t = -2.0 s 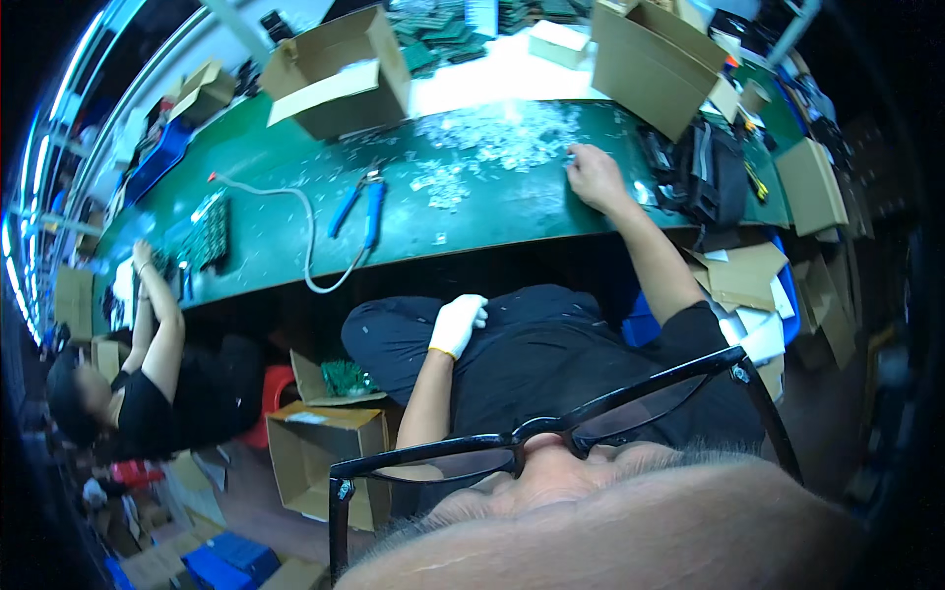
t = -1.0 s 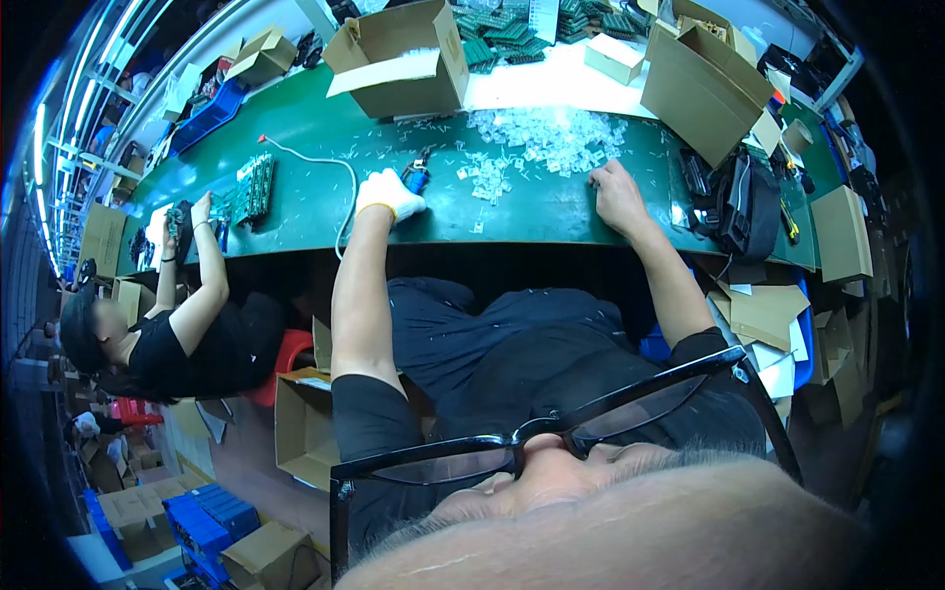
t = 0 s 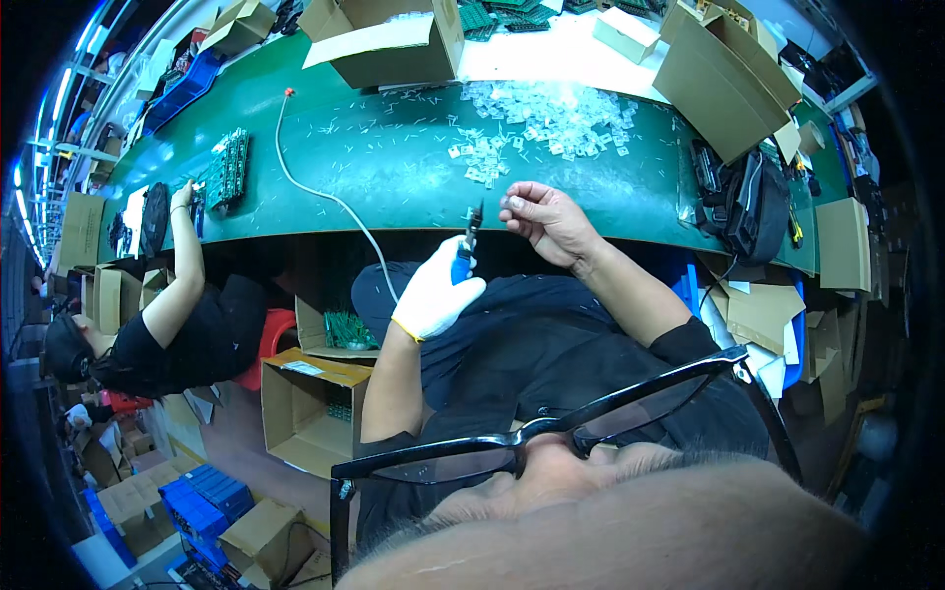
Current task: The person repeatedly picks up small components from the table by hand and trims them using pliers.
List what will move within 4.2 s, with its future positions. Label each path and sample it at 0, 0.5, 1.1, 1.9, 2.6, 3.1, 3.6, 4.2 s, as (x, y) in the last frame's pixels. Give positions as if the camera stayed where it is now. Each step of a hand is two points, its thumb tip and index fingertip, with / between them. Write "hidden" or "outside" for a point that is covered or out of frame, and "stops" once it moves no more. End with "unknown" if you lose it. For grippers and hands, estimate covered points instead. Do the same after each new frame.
blue-handled cutting pliers: (465, 255) (480, 259) (485, 262) (475, 267) (484, 268) (498, 277) (495, 277) (493, 267)
small clear plastic piece: hidden hidden hidden (555, 143) (580, 158) (512, 225) (510, 231) (512, 207)
left hand: (482, 285)/(469, 247) (496, 294)/(485, 250) (492, 286)/(485, 261) (489, 290)/(482, 270) (500, 296)/(504, 266) (516, 302)/(516, 274) (512, 298)/(509, 279) (512, 289)/(512, 271)
right hand: (514, 200)/(509, 194) (513, 209)/(510, 205) (512, 217)/(510, 212) (564, 152)/(554, 142) (589, 155)/(578, 148) (521, 221)/(515, 213) (516, 233)/(511, 227) (517, 211)/(513, 202)

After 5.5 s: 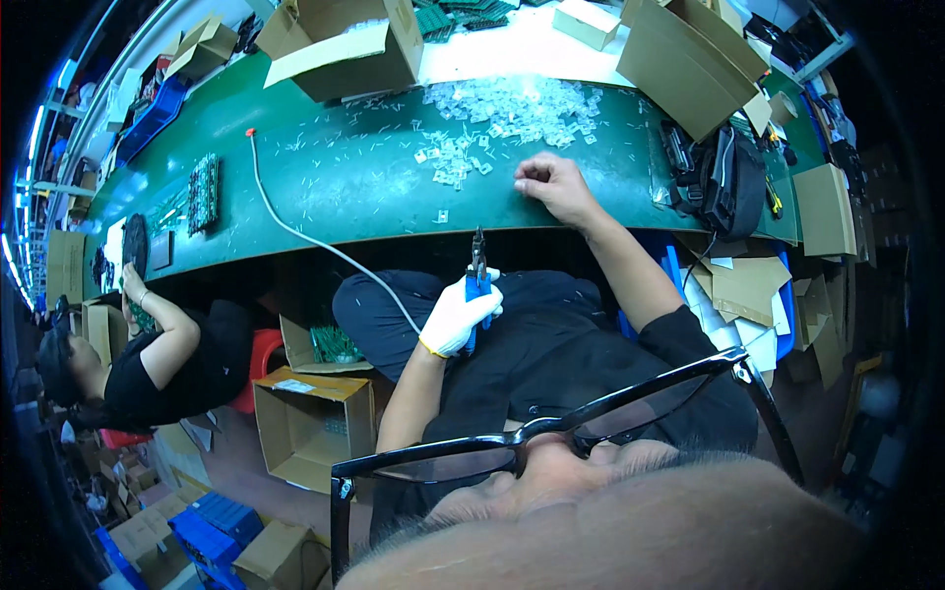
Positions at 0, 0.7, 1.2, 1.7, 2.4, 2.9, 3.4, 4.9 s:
small clear plastic piece: (517, 180) (481, 231) (479, 194) hidden hidden hidden hidden hidden
small clear plastic piece: hidden hidden hidden (546, 137) (499, 196) (488, 215) (486, 225) hidden
right hand: (522, 183)/(520, 176) (485, 233)/(483, 227) (487, 198)/(481, 185) (547, 144)/(545, 128) (510, 195)/(503, 188) (496, 207)/(492, 191) (488, 223)/(488, 199) (507, 187)/(503, 176)

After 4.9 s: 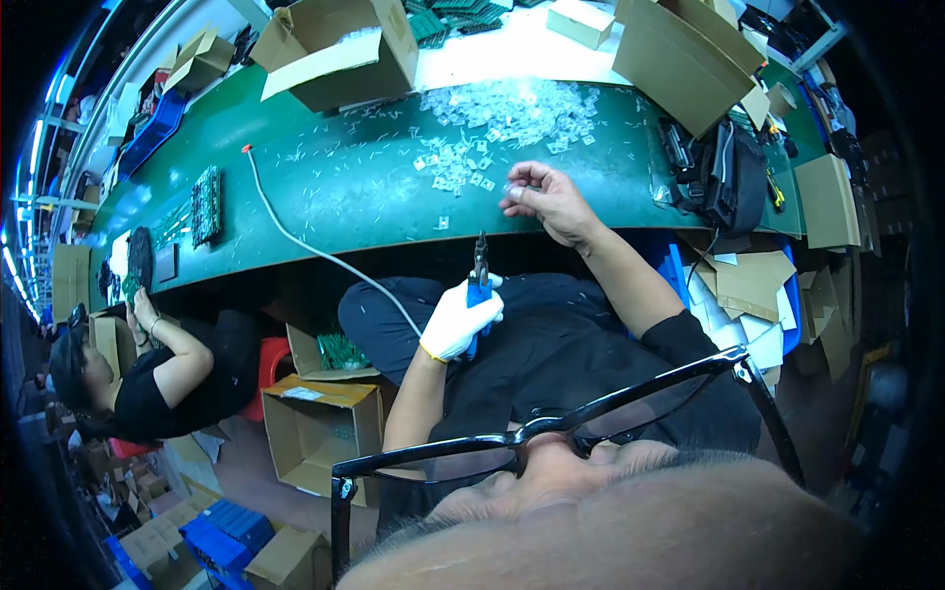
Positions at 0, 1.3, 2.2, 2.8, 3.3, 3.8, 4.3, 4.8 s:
small clear plastic piece: (508, 190) (488, 229) hidden hidden hidden hidden hidden hidden
small clear plastic piece: hidden hidden (539, 148) (502, 221) (490, 231) (486, 235) (485, 229) (493, 182)
right hand: (512, 189)/(508, 178) (490, 229)/(493, 219) (541, 159)/(534, 145) (504, 212)/(503, 200) (494, 227)/(490, 225) (487, 235)/(491, 226) (486, 238)/(486, 221) (500, 185)/(503, 164)

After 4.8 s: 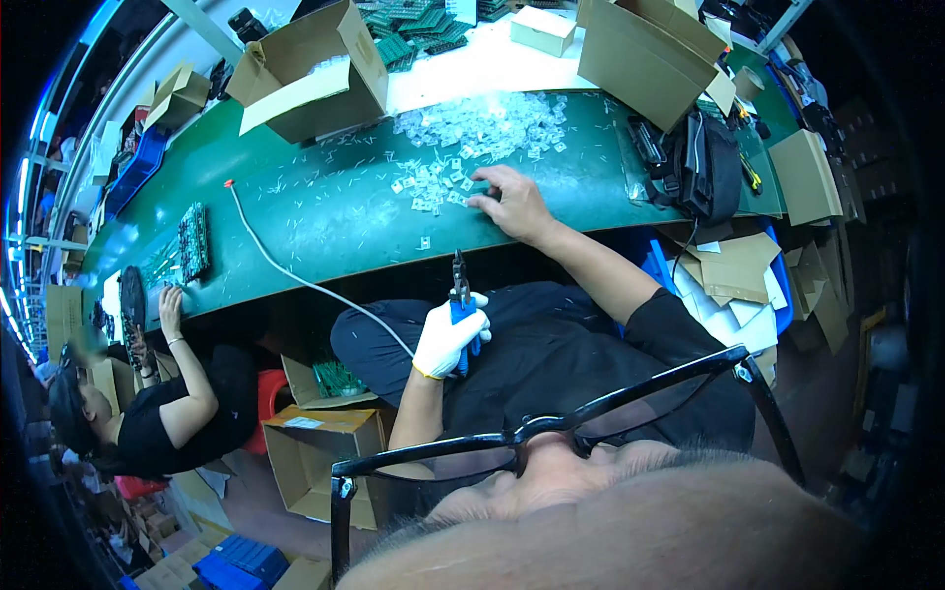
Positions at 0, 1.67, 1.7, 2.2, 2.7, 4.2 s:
right hand: (476, 200)/(478, 178) (473, 234)/(469, 232) (472, 234)/(468, 233) (472, 244)/(469, 239) (468, 222)/(470, 217) (474, 243)/(469, 236)

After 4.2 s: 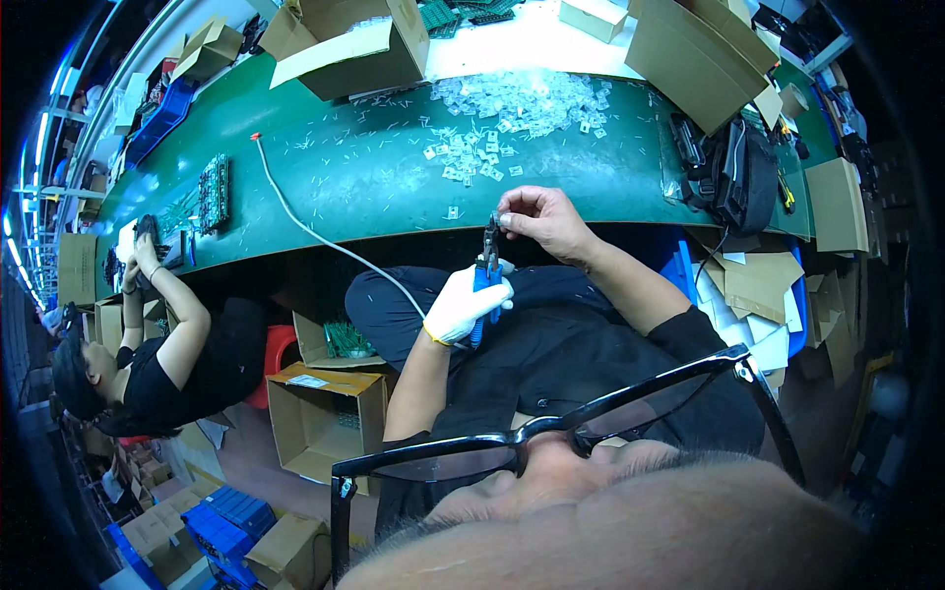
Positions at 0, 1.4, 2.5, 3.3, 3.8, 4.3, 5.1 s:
small clear plastic piece: hidden (554, 145) (502, 208) (512, 168) hidden hidden hidden
small clear plastic piece: hidden hidden hidden hidden (599, 124) (560, 167) (504, 222)
right hand: (503, 219)/(498, 211) (561, 137)/(557, 138) (502, 205)/(504, 202) (511, 166)/(510, 161) (603, 126)/(608, 112) (559, 168)/(564, 136) (513, 224)/(504, 189)

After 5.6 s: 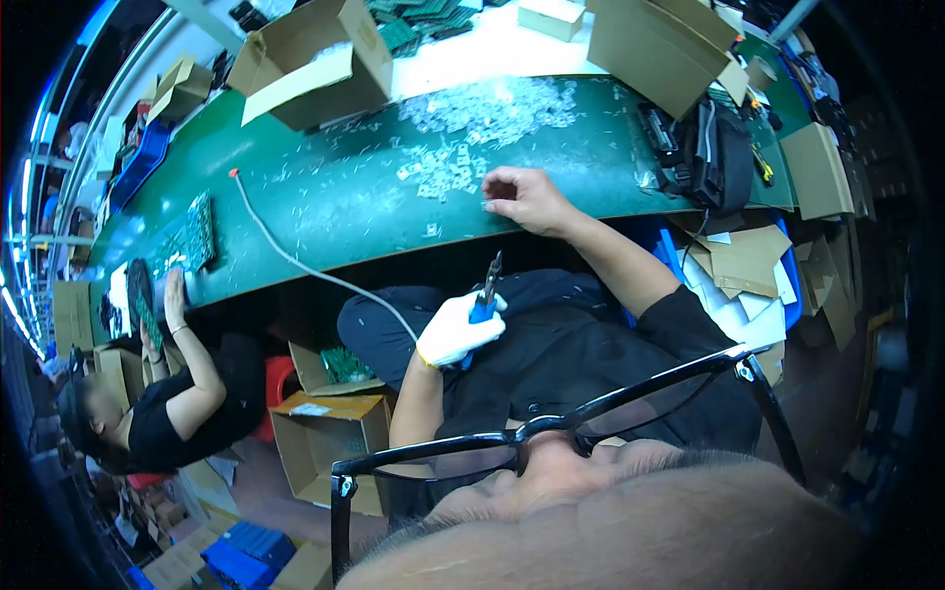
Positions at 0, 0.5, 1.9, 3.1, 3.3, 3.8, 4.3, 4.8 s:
blue-handled cutting pliers: (484, 301) (482, 295) (476, 277) (473, 283) stops
small clear plastic piece: hidden (553, 118) (480, 225) (496, 181) hidden hidden hidden hidden
small clear plastic piece: hidden hidden hidden hidden hidden hidden (561, 129) (541, 135)
left hand: (504, 327)/(502, 311) (500, 316)/(502, 305) (494, 299)/(497, 281) (492, 300)/(496, 290) stops
right hand: (489, 207)/(483, 190) (555, 122)/(556, 107) (485, 224)/(480, 208) (497, 182)/(498, 167) (508, 161)/(507, 150) (559, 117)/(561, 96) (566, 136)/(559, 113) (545, 144)/(540, 128)

